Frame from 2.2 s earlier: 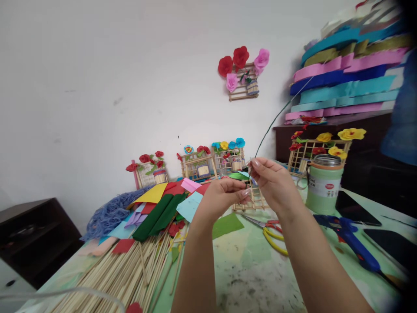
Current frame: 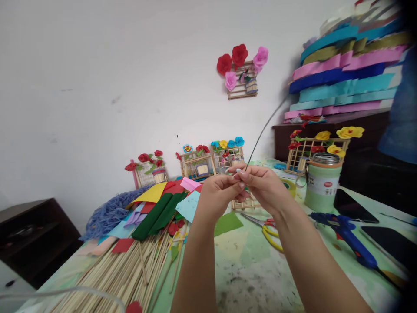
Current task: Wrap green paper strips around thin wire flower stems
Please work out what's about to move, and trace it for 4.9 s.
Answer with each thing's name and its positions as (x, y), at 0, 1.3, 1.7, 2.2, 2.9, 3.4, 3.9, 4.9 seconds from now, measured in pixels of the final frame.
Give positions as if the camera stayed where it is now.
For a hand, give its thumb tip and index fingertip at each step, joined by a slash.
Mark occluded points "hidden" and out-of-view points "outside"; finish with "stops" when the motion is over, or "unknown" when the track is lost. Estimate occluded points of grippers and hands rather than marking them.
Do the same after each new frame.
thin green-wrapped wire stem: (259, 139) (278, 158) (257, 153) (268, 152) (264, 142) (279, 152) (266, 153) (247, 169)
left hand: (249, 184)/(246, 189) (242, 205)/(238, 210) (238, 198)/(230, 203) (236, 202)/(229, 208) (240, 201)/(230, 204) (236, 203)/(227, 207) (247, 192)/(245, 190) (251, 187)/(245, 190)
right hand: (238, 172)/(237, 180) (250, 159)/(248, 162) (249, 164)/(242, 163) (245, 165)/(252, 175) (237, 174)/(241, 180) (260, 158)/(257, 161) (250, 163)/(247, 169) (246, 166)/(242, 171)

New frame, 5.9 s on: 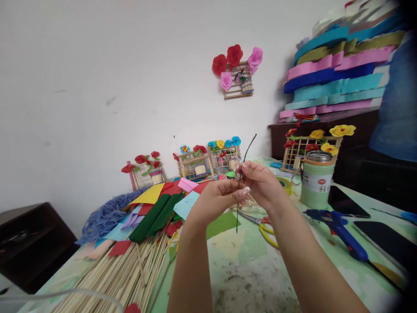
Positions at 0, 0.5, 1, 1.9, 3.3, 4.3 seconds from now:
thin green-wrapped wire stem: (239, 180) (237, 183) (267, 150) (262, 158) (262, 160) (263, 161)
left hand: (251, 191)/(248, 194) (243, 184)/(243, 193) (248, 187)/(250, 195) (231, 182)/(232, 195) (234, 187)/(233, 200) (238, 187)/(236, 197)
right hand: (241, 165)/(240, 170) (236, 166)/(243, 174) (260, 155)/(262, 158) (258, 154)/(255, 154) (264, 154)/(262, 155) (279, 151)/(275, 155)

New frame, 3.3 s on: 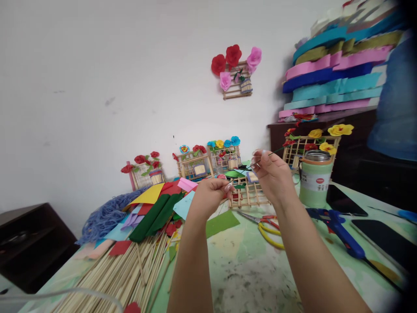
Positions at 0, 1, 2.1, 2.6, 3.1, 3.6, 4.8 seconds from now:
thin green-wrapped wire stem: (261, 160) (261, 160) (241, 176) (240, 183) (234, 177) (221, 235) (221, 235)
narrow green paper strip: hidden hidden hidden hidden hidden (232, 177) (222, 177)
left hand: (232, 186)/(232, 200) (237, 186)/(235, 196) (244, 189)/(238, 191) (248, 188)/(241, 195) (239, 185)/(234, 191) (230, 181)/(230, 192) (222, 173)/(223, 186)
right hand: (262, 154)/(260, 155) (277, 151)/(273, 155) (244, 168)/(242, 169) (251, 162)/(248, 163) (263, 155)/(261, 154) (244, 170)/(238, 172) (225, 182)/(229, 193)

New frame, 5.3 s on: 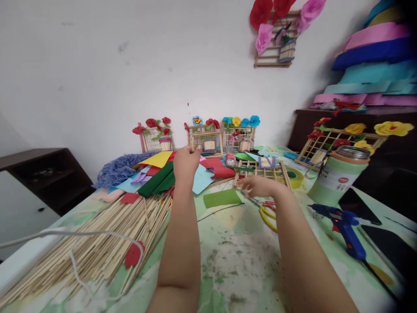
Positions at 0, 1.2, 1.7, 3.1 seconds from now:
thin green-wrapped wire stem: (222, 209) (223, 182) (257, 151) hidden
narrow green paper strip: (197, 144) (207, 108) hidden hidden
left hand: (200, 147)/(197, 158) (214, 130)/(221, 135) (267, 155)/(261, 165) (252, 146)/(247, 149)
right hand: (249, 197)/(236, 189) (235, 182)/(237, 181) (294, 132)/(277, 133) (348, 141)/(275, 119)

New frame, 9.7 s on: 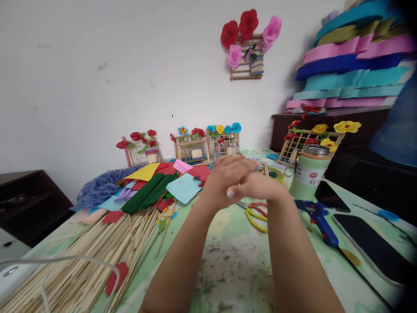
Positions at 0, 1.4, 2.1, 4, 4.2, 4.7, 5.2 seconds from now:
thin green-wrapped wire stem: (212, 220) (212, 220) (212, 220) (212, 220) (213, 210) (217, 179) (222, 173)
left hand: (249, 177)/(251, 156) (260, 170)/(252, 184) (262, 174)/(254, 179) (224, 195)/(220, 193) (225, 194)/(222, 194) (227, 175)/(220, 175) (233, 174)/(223, 174)
right hand: (226, 164)/(225, 159) (238, 152)/(242, 146) (239, 151)/(241, 147) (237, 154)/(239, 166) (236, 156)/(236, 167) (227, 158)/(228, 161) (231, 154)/(235, 158)

